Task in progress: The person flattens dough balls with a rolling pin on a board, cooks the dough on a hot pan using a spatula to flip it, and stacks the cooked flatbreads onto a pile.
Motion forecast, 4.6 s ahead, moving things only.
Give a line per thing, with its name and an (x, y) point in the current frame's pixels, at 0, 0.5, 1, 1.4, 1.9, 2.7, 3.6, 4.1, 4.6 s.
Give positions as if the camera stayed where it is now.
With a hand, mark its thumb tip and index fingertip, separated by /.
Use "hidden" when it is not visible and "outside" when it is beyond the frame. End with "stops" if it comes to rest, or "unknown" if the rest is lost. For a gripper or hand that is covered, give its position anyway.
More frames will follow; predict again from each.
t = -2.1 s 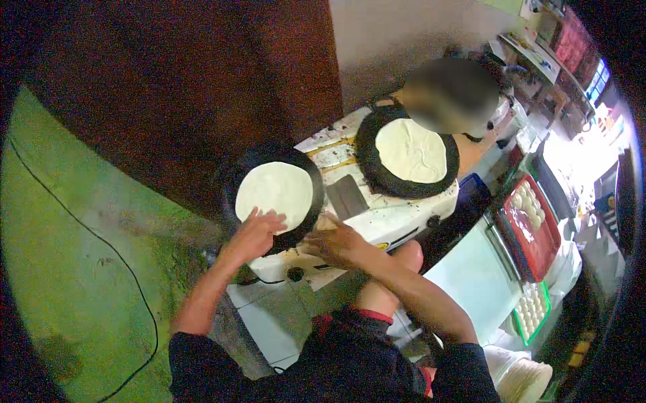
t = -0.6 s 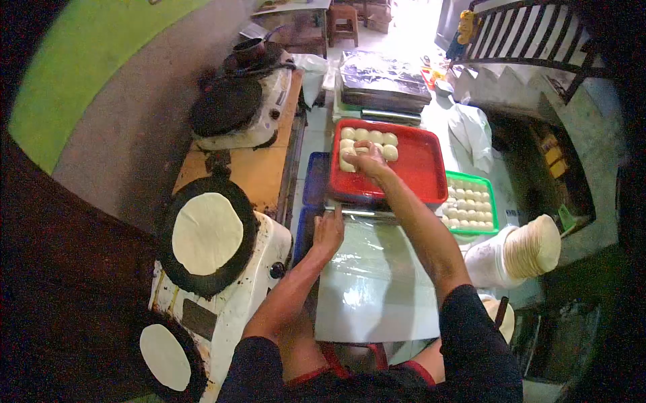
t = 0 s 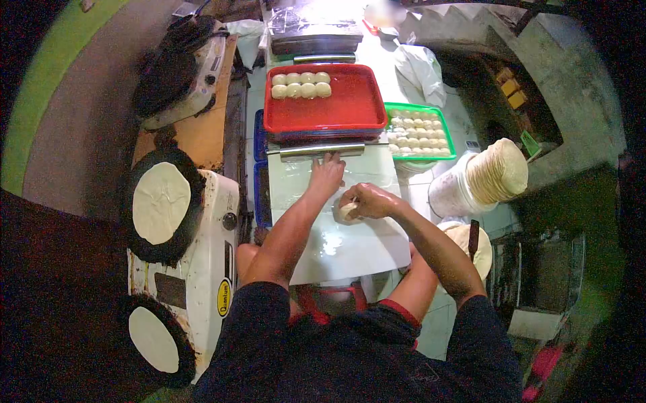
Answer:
steel rolling pin: (322, 150) (322, 150) (322, 150) (318, 151) (334, 224) (329, 202) (341, 209) stops
clear plastic sheet: (338, 186) (337, 148) (346, 200) (339, 219) stops
piece of pale dough: (348, 211) (331, 221) (333, 221) (339, 220) (340, 219) (334, 213) (342, 213) (338, 211) (341, 220)
left hand: (341, 180)/(340, 165) (335, 139)/(330, 130) (327, 207)/(318, 202) (329, 270)/(333, 264) (330, 276)/(336, 270) (330, 275)/(334, 272) (334, 276)/(334, 269) (323, 279)/(327, 269) (322, 278)/(326, 273)
right hand: (350, 220)/(342, 209) (305, 221)/(316, 189) (338, 228)/(342, 206) (339, 159)/(337, 141) (329, 236)/(321, 219) (319, 214)/(316, 196) (334, 203)/(335, 205) (332, 219)/(321, 189) (339, 226)/(331, 208)

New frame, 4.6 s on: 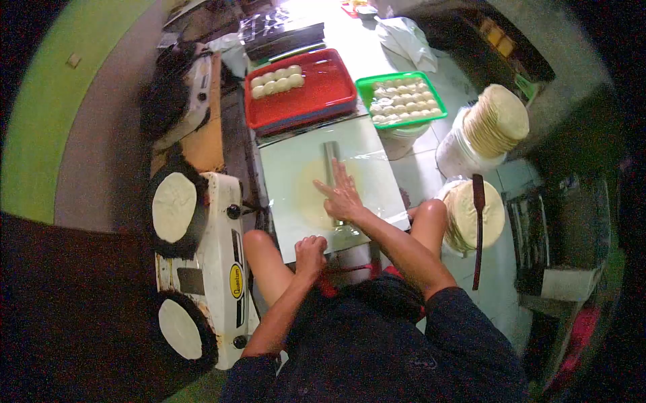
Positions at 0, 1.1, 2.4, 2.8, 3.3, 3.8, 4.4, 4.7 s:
steel rolling pin: (335, 183) (313, 140) stops
long dark red spatula: (478, 231) (477, 222) (155, 231) (198, 226) (168, 210) (480, 203) (501, 257) (500, 258)
round pale flatbread: (174, 207) (174, 207) (174, 207) (174, 207) (169, 210) (465, 163) (485, 219) (479, 218)
right hand: (326, 199)/(316, 183) (473, 262)/(489, 252) (189, 228)/(178, 221) (257, 220)/(244, 214) (191, 203)/(183, 201) (490, 240)/(490, 224) (497, 271)/(499, 262) (494, 275)/(499, 265)

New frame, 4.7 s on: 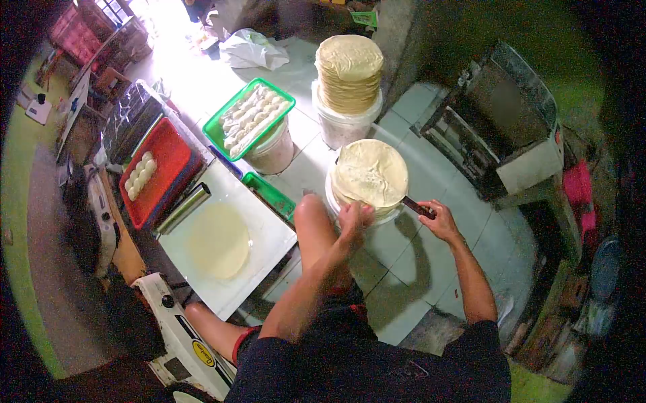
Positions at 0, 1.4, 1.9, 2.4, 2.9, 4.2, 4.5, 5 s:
long dark red spatula: (409, 203) (409, 201) (392, 176) (372, 177) (326, 172) stops
clear plastic sheet: (226, 240) (226, 240) (226, 240) (226, 238) (194, 197) (158, 175) stops
piece of pale dough: (217, 241) (217, 241) (217, 241) (217, 241) (217, 241) (226, 256) (192, 297) (104, 310)
left hand: (364, 201)/(365, 204) (374, 204)/(375, 211) (379, 234)/(382, 205) (260, 270)/(248, 251) (156, 212)/(149, 205) (205, 256)/(213, 259) (171, 301)/(180, 300) (110, 327)/(109, 323)
right hand: (420, 219)/(420, 205) (423, 215)/(422, 201) (420, 211)/(419, 215) (397, 211)/(403, 209) (242, 226)/(245, 224) (214, 251)/(203, 245) (164, 284)/(153, 280) (108, 305)/(103, 307)

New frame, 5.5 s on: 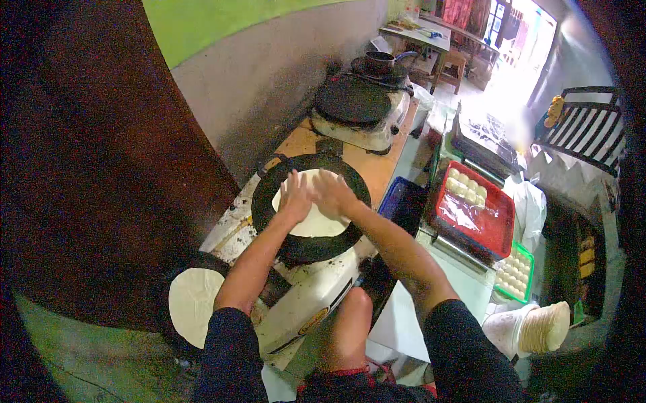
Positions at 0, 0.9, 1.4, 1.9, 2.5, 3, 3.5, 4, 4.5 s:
steel rolling pin: (462, 254) (462, 254) (462, 254) (462, 254) (462, 254) (462, 254) (460, 253) (438, 300) (446, 291)
clear plastic sheet: (472, 214) (469, 216) (448, 267) (439, 280) (471, 250) (456, 282) (435, 305) stops
piece of pale dough: (479, 201) (479, 201) (479, 201) (481, 202) (448, 299) (443, 307) (444, 308) (444, 308) (447, 303)
left hand: (310, 192)/(303, 175) (424, 259)/(412, 235) (440, 241)/(420, 241) (425, 253)/(433, 231) (472, 244)/(475, 241) (443, 288)/(448, 286) (411, 354)/(422, 342) (411, 347)/(414, 345) (409, 346)/(412, 346)
right hand: (312, 195)/(316, 175) (505, 236)/(504, 234) (521, 250)/(525, 253) (474, 204)/(479, 206) (437, 301)/(445, 284) (422, 322)/(437, 302) (473, 273)/(480, 253) (435, 308)/(446, 292) (449, 289)/(459, 276)

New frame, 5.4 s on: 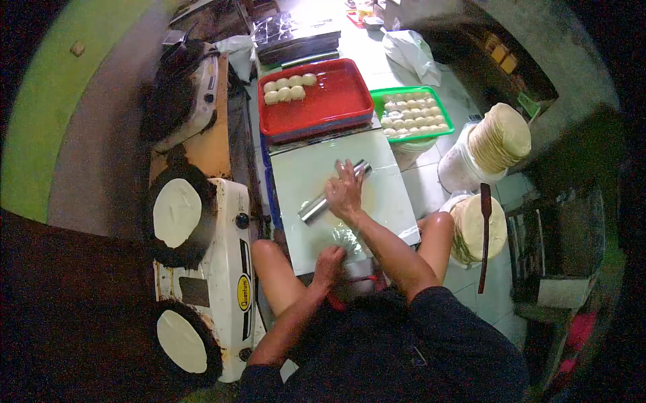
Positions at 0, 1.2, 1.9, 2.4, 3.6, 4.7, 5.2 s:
steel rolling pin: (335, 191) (327, 169) (325, 143) stops
long dark red spatula: (486, 236) (486, 236) (487, 232) (206, 302) (190, 316) (370, 231) (514, 265)
round pale flatbread: (182, 341) (182, 341) (182, 341) (182, 341) (173, 345) (334, 206) (503, 227)
left hand: (343, 262)/(343, 255) (348, 248)/(345, 240) (350, 215)/(342, 192) (266, 285)/(258, 275) (178, 336)/(161, 343) (261, 234)/(263, 222) (475, 222)/(477, 228)
right hand: (331, 184)/(332, 175) (326, 175)/(313, 161) (485, 268)/(497, 257) (267, 294)/(249, 293) (222, 300)/(212, 300) (422, 265)/(414, 254) (518, 288)/(517, 280)

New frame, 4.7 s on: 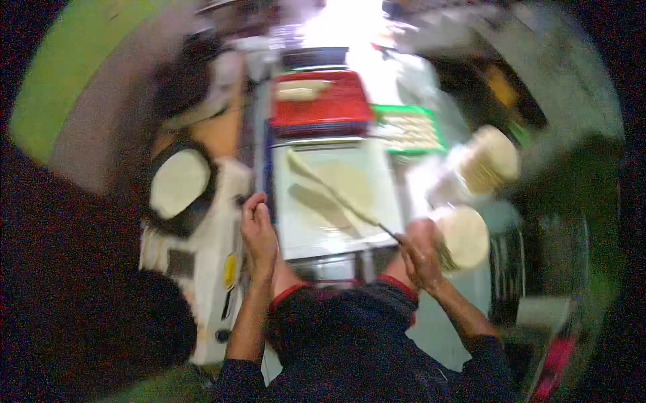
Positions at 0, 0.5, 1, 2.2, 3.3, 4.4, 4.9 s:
long dark red spatula: (358, 214) (495, 265) (484, 266) (462, 229) (462, 229) hidden hidden
clear plastic sheet: (333, 196) (333, 196) (333, 196) (332, 99) (317, 108) stops
round pale flatbread: (328, 188) (482, 229) (476, 234) (463, 219) (463, 219) hidden hidden
piece of pale dough: (336, 193) (336, 193) (336, 193) (334, 192) (337, 213) (161, 313) (166, 311)
left hand: (260, 204)/(262, 195) (456, 223)/(457, 229) (462, 250)/(457, 234) (325, 77)/(324, 64) (315, 193)/(317, 200) (175, 352)/(172, 346) (164, 323)/(150, 323)
right hand: (405, 250)/(397, 238) (498, 288)/(496, 281) (485, 280)/(486, 279) (352, 161)/(353, 162) (347, 194)/(331, 184) (189, 324)/(178, 324) (163, 315)/(149, 299)

